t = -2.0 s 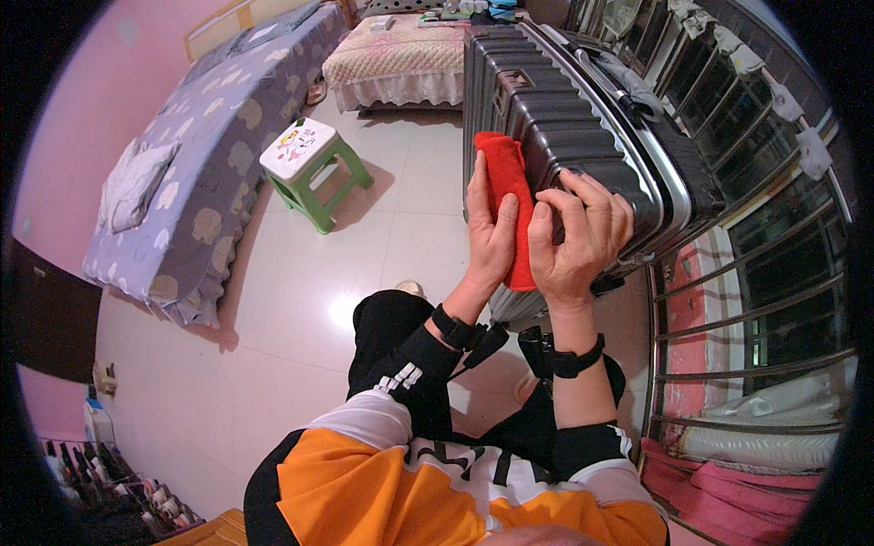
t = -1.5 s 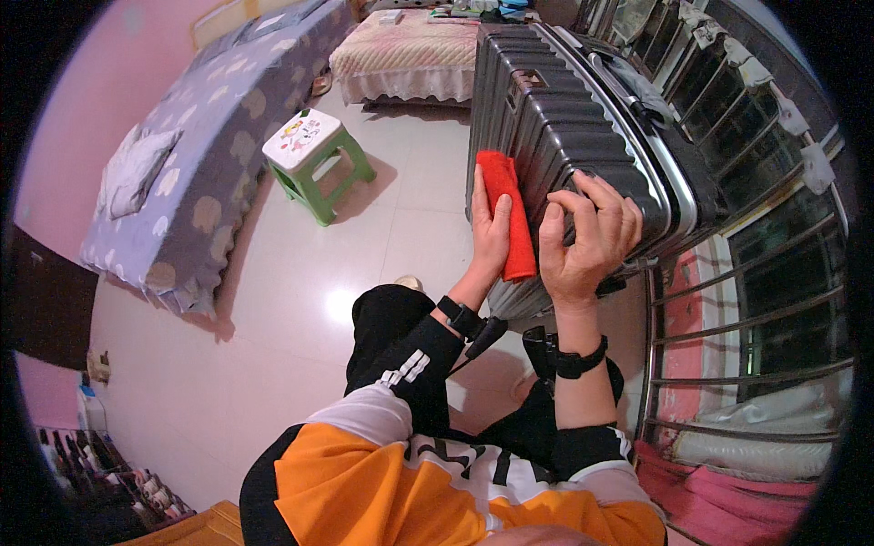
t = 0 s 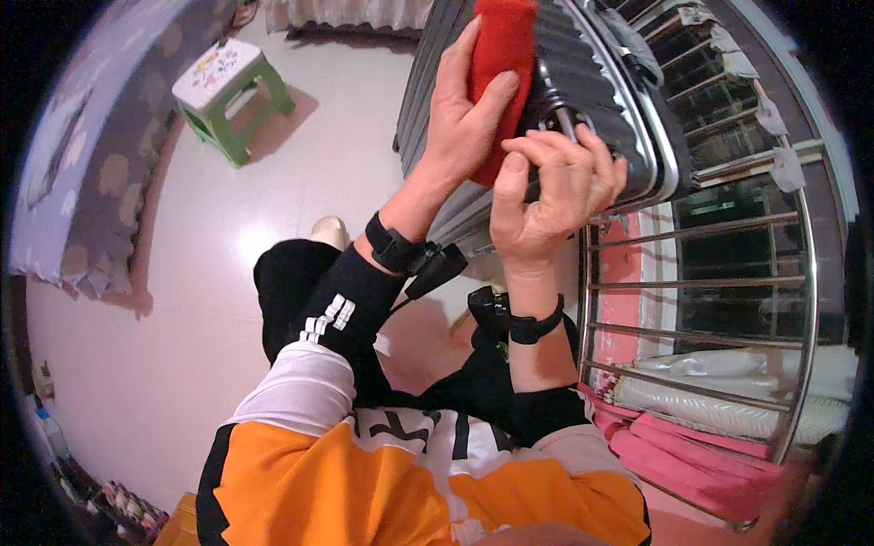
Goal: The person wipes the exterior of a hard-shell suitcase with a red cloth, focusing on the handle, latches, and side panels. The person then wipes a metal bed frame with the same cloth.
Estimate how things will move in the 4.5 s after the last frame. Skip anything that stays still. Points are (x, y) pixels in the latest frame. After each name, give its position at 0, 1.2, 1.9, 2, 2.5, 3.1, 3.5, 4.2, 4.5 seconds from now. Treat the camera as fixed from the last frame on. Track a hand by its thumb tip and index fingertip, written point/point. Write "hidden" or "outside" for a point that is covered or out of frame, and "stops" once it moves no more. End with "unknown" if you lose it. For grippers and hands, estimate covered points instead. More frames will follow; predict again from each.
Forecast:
red cloth: (503, 66) (595, 128) (508, 15) (504, 19) (561, 71) (594, 116) (554, 130) (507, 108) (478, 127)
dark gray hard-shell suitcase: (553, 102) (599, 183) (588, 172) (589, 172) (597, 177) (614, 189) (611, 174) (613, 165) (616, 169)
left hand: (513, 85)/(484, 29) (612, 133)/(616, 87) (542, 4)/outside (536, 9)/outside (584, 74)/(567, 37) (574, 149)/(593, 100) (538, 158)/(549, 116) (504, 135)/(494, 98) (490, 140)/(463, 100)
right hand: (514, 155)/(510, 144) (619, 258)/(644, 234) (624, 248)/(630, 230) (634, 247)/(637, 230) (635, 166)/(652, 149) (606, 155)/(636, 129) stops

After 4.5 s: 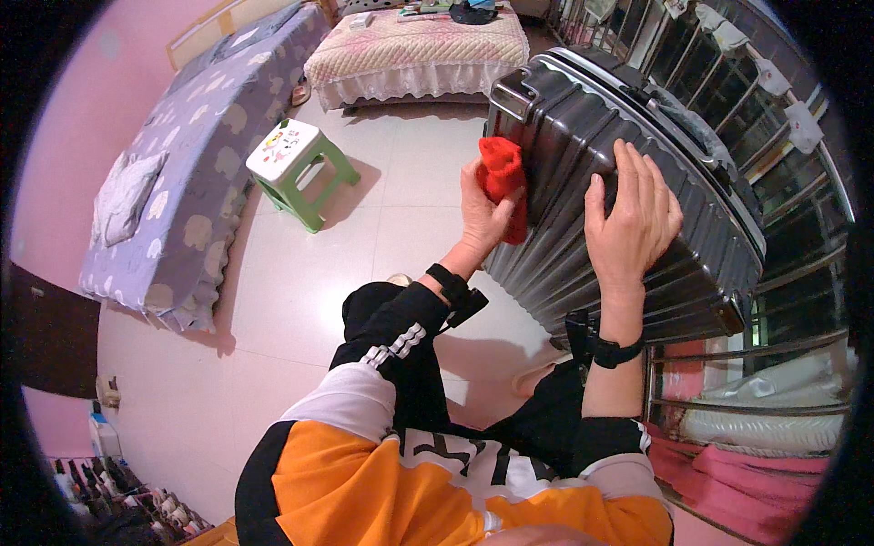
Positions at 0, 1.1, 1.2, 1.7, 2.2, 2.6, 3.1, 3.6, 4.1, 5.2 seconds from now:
red cloth: (504, 177) (536, 191) (537, 197) (550, 173) (516, 192) (547, 163) (553, 164) (526, 192) (534, 174) (537, 155)
dark gray hard-shell suitcase: (617, 188) (620, 189) (619, 188) (620, 187) (619, 187) (617, 186) (616, 184) (614, 190) (600, 181) (610, 180)
left hand: (517, 187)/(485, 155) (547, 200)/(508, 162) (546, 199)/(510, 162) (556, 192)/(525, 147) (520, 175)/(527, 148) (547, 180)/(517, 139) (552, 187)/(524, 164) (526, 189)/(491, 163) (541, 194)/(514, 180) (560, 199)/(529, 157)
right hand: (602, 176)/(620, 142) (604, 182)/(618, 137) (604, 182)/(618, 137) (598, 184)/(607, 139) (598, 181)/(606, 137) (597, 180)/(604, 134) (590, 179)/(602, 135) (585, 174)/(602, 132) (584, 174)/(600, 132) (577, 166)/(591, 122)

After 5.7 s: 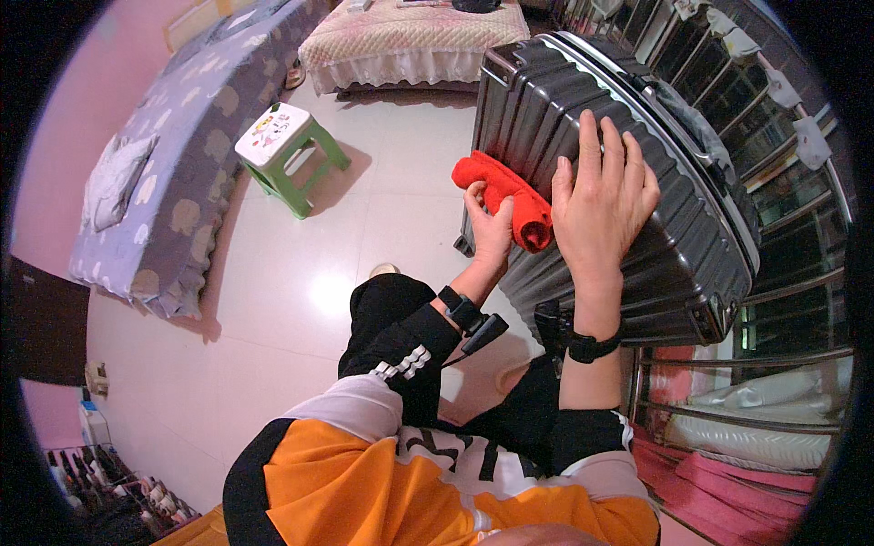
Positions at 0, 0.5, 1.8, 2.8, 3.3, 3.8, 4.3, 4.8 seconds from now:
red cloth: (505, 194) (554, 83) (617, 90) (565, 177) (571, 231) (554, 225) (576, 170) (546, 209)
dark gray hard-shell suitcase: (612, 180) (626, 187) (649, 233) (633, 212) (609, 234) (587, 255) (584, 229) (591, 226)
left hand: (509, 195)/(482, 176) (531, 133)/(533, 69) (620, 98)/(624, 63) (558, 202)/(553, 162) (576, 167)/(543, 121) (544, 198)/(518, 171) (580, 205)/(556, 165) (542, 197)/(528, 186)
right hand: (565, 161)/(589, 114) (557, 163)/(582, 122) (645, 213)/(670, 199) (625, 199)/(646, 156) unknown

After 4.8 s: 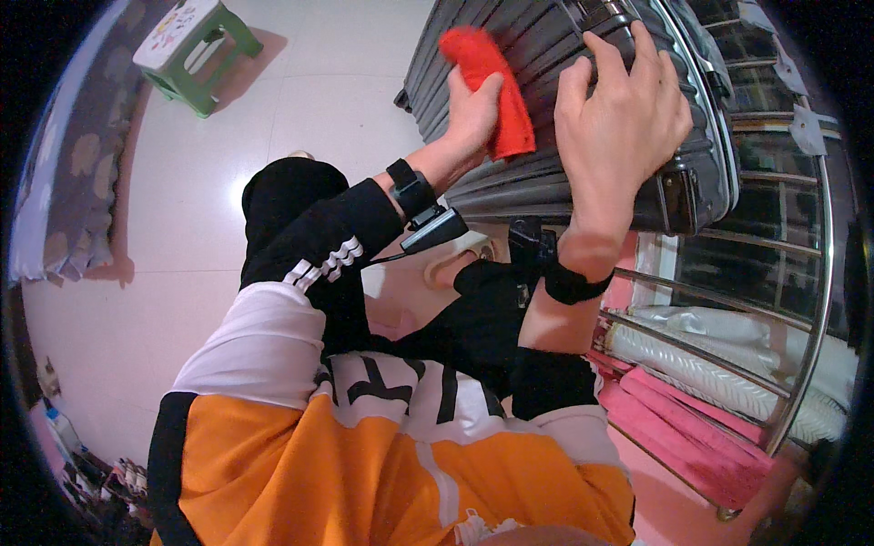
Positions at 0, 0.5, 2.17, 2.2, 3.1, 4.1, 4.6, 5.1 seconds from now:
red cloth: (494, 87) (460, 113) (424, 151) (424, 149) (400, 132) (371, 142) (399, 69) (424, 34)
dark gray hard-shell suitcase: (567, 109) (557, 97) (504, 130) (500, 129) (435, 27) stops
left hand: (492, 73)/(475, 61) (457, 95)/(453, 94) (424, 140)/(419, 131) (424, 138)/(418, 128) (402, 123)/(394, 117) (381, 142)/(379, 137) (391, 63)/(388, 60) (432, 66)/(408, 36)
right hand: (586, 58)/(593, 34) (573, 53)/(580, 35) (514, 97)/(530, 68) (511, 99)/(528, 68) (454, 113)/(466, 66) (340, 198)/(344, 166) (353, 164)/(355, 129) (370, 124)/(359, 102)

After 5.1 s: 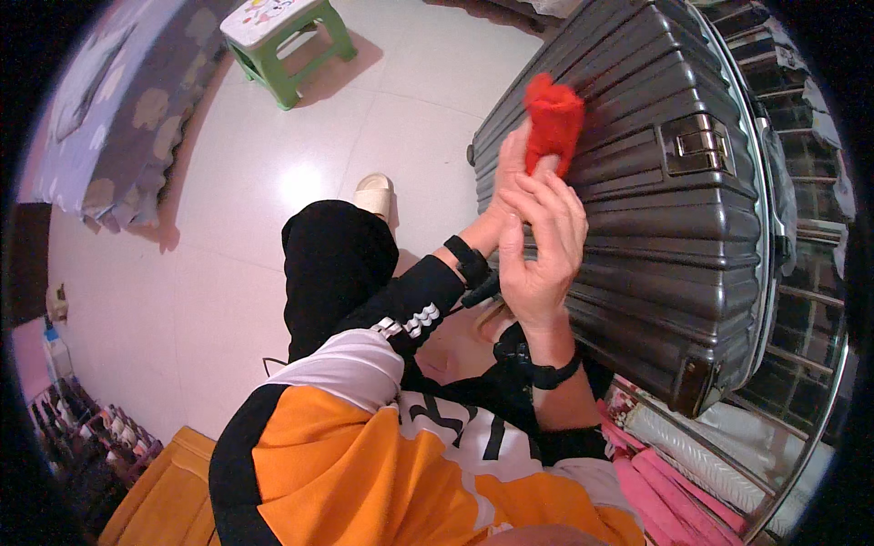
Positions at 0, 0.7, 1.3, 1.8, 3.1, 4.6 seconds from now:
red cloth: (553, 126) (498, 159) (551, 73) (483, 201) (520, 276) (709, 154)
left hand: (554, 161)/(536, 121) (513, 178)/(503, 160) (547, 57)/(538, 32) (483, 189)/(481, 183) (490, 170)/(502, 168) (632, 268)/(641, 159)
right hand: (508, 216)/(506, 192) (481, 227)/(478, 205) (496, 234)/(491, 217) (527, 215)/(521, 187) (513, 290)/(513, 285) (718, 252)/(738, 181)

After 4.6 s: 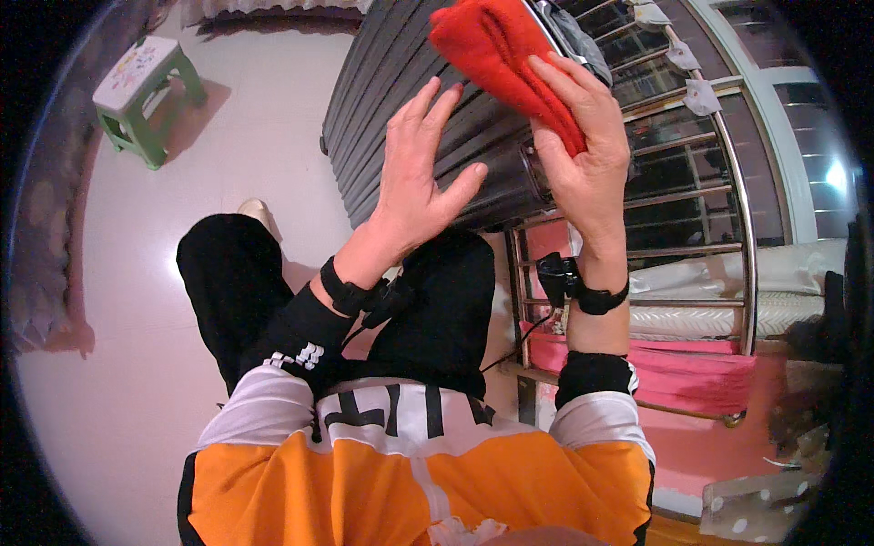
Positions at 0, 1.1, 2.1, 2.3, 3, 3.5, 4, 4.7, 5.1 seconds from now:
red cloth: (508, 61) (606, 134) (604, 183) (588, 165) (510, 212) (533, 206) (489, 215) (454, 262) (432, 264)
dark gray hard-shell suitcase: (457, 109) (487, 118) (488, 113) (484, 128) (503, 141) (483, 167) (472, 172) (474, 195) (489, 191)
left hand: (482, 170)/(456, 87) (506, 186)/(524, 122) (499, 177)/(509, 121) (493, 170)/(504, 116) (471, 143)/(489, 92) (474, 133)/(476, 74) (467, 110)/(466, 52) (457, 107)/(471, 49) (431, 98)/(412, 46)
right hand: (545, 127)/(536, 69) (610, 171)/(626, 138) (600, 212)/(622, 168) (575, 180)/(627, 129) (494, 238)/(528, 207) (505, 221)/(551, 197) (478, 237)/(506, 207) (455, 270)/(461, 240) (436, 255)/(431, 237)

